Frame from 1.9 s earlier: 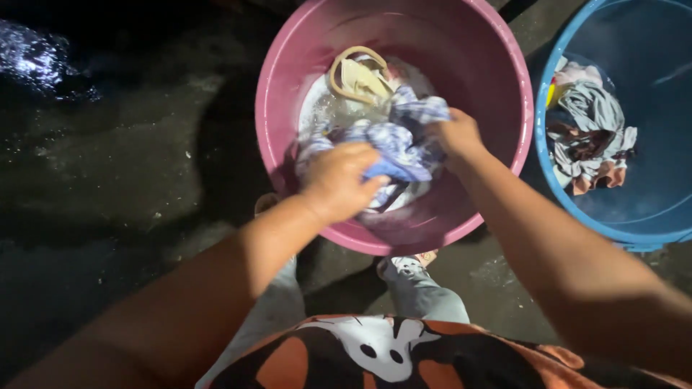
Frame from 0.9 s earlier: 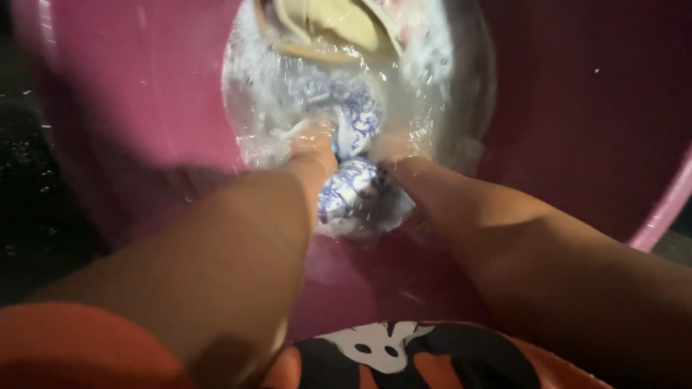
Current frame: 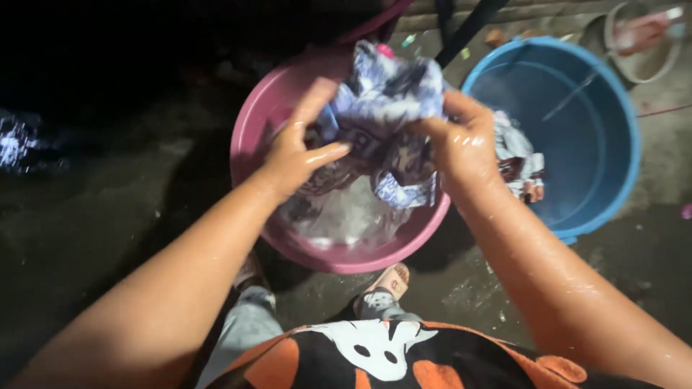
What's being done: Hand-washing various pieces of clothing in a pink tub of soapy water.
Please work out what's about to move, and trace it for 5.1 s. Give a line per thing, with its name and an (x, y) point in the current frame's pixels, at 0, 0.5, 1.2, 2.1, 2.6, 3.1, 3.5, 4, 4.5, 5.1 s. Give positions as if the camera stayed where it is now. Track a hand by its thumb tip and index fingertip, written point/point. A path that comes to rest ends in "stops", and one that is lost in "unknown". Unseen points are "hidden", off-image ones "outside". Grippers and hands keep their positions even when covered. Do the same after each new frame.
blue and white patterned Dubai cloth bag: (384, 121) (430, 89) (360, 115) (386, 149) (388, 137) (386, 147) (495, 131) (512, 137) stops
grey garment with yellow detail: hidden hidden hidden hidden hidden hidden hidden (317, 213) (298, 225) (351, 171)
left hand: (340, 154)/(324, 98) (356, 128)/(355, 122) (317, 122)/(346, 114) (294, 180)/(312, 186) (326, 108)/(367, 121) (345, 108)/(380, 117) (326, 117)/(345, 134) (281, 168)/(285, 174) (282, 185)/(281, 183) (332, 138)/(344, 143)
right hand: (415, 129)/(410, 108) (481, 82)/(495, 56) (452, 136)/(421, 147) (427, 142)/(446, 128) (406, 140)/(400, 136) (421, 125)/(373, 130) (569, 136)/(522, 115) (487, 157)/(469, 162) (298, 240)/(300, 220) (370, 158)/(351, 162)

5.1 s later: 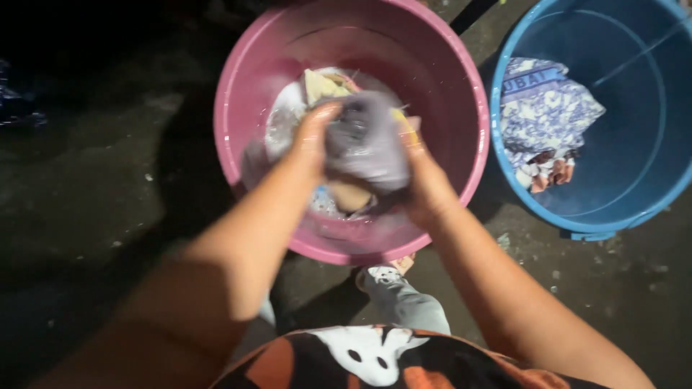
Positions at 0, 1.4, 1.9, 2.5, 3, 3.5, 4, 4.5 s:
grey garment with yellow detail: (368, 146) (335, 192) (405, 143) (424, 125) (462, 122) (472, 119) (596, 140) (596, 140)
floral cloth bag with cream lining: (328, 86) (328, 86) (328, 86) (328, 86) (328, 86) (328, 86) (353, 110) (320, 136)
left hand: (347, 107)/(361, 112) (313, 149)/(313, 168) (367, 110)/(386, 113) (342, 72)/(403, 98) (458, 74)/(445, 76) (448, 81)/(427, 62) (337, 105)/(304, 75) (366, 183)/(356, 160)
right hand: (390, 133)/(367, 135) (330, 174)/(334, 167) (428, 128)/(429, 112) (457, 79)/(465, 71) (497, 81)/(460, 80) (491, 78)/(454, 83) (585, 129)/(566, 127) (336, 114)/(357, 92)

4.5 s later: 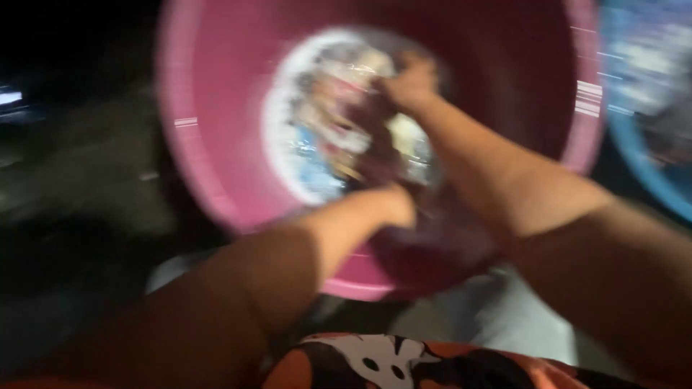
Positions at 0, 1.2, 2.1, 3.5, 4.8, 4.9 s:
floral cloth bag with cream lining: (355, 119) (436, 125) (355, 161) (497, 41) (423, 126) (475, 117)
left hand: (410, 173)/(399, 143) (366, 117)/(369, 116) (329, 149)/(323, 139) outside (351, 28)/(419, 44) (372, 12)/(430, 39)
right hand: (377, 86)/(404, 55) (502, 149)/(519, 116) (389, 148)/(391, 141) (641, 54)/(542, 52) (473, 71)/(420, 64) (564, 54)/(489, 36)

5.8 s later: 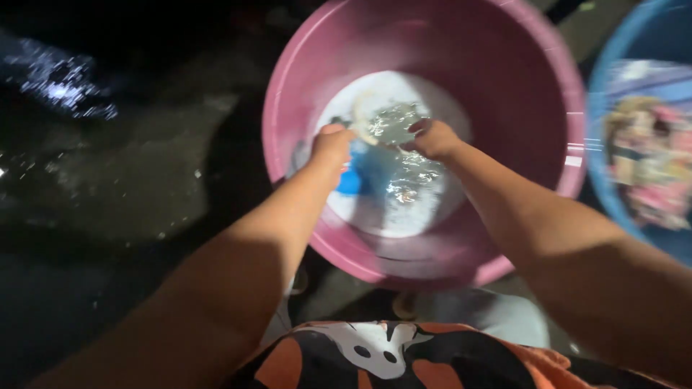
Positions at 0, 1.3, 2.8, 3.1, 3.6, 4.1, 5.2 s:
brown city-print tote bag: (389, 140) (420, 113) (415, 177) (422, 182) (467, 279) (475, 299) (566, 118)
left hand: (354, 133)/(346, 129) (356, 133)/(376, 142) (433, 211)/(434, 209) (451, 207)/(488, 188) (490, 187)/(614, 14) (467, 163)/(614, 8) (437, 78)/outside
right hand: (402, 145)/(412, 128) outside/(663, 47) (500, 133)/(472, 139) (501, 151)/(485, 116) (526, 140)/(474, 103) (513, 143)/(518, 59) (602, 101)/(613, 83)

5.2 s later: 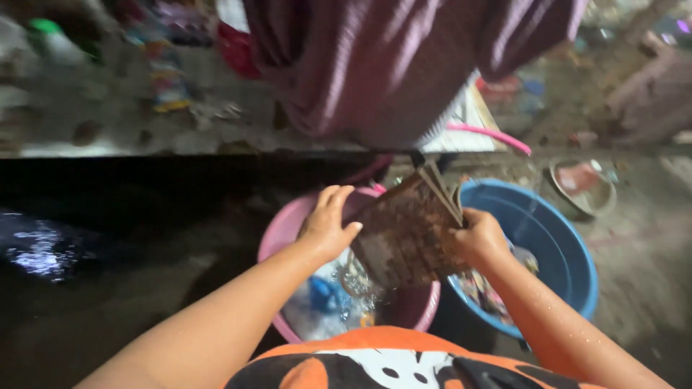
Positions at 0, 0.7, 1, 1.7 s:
brown city-print tote bag: (409, 232) (631, 191) (501, 259) (504, 265)
left hand: (358, 225)/(349, 186) (403, 248)/(393, 216) (391, 254)/(381, 220) (348, 224)/(333, 186)
right hand: (438, 229)/(442, 221) (680, 211)/outside (523, 266)/(540, 268) (376, 229)/(377, 224)

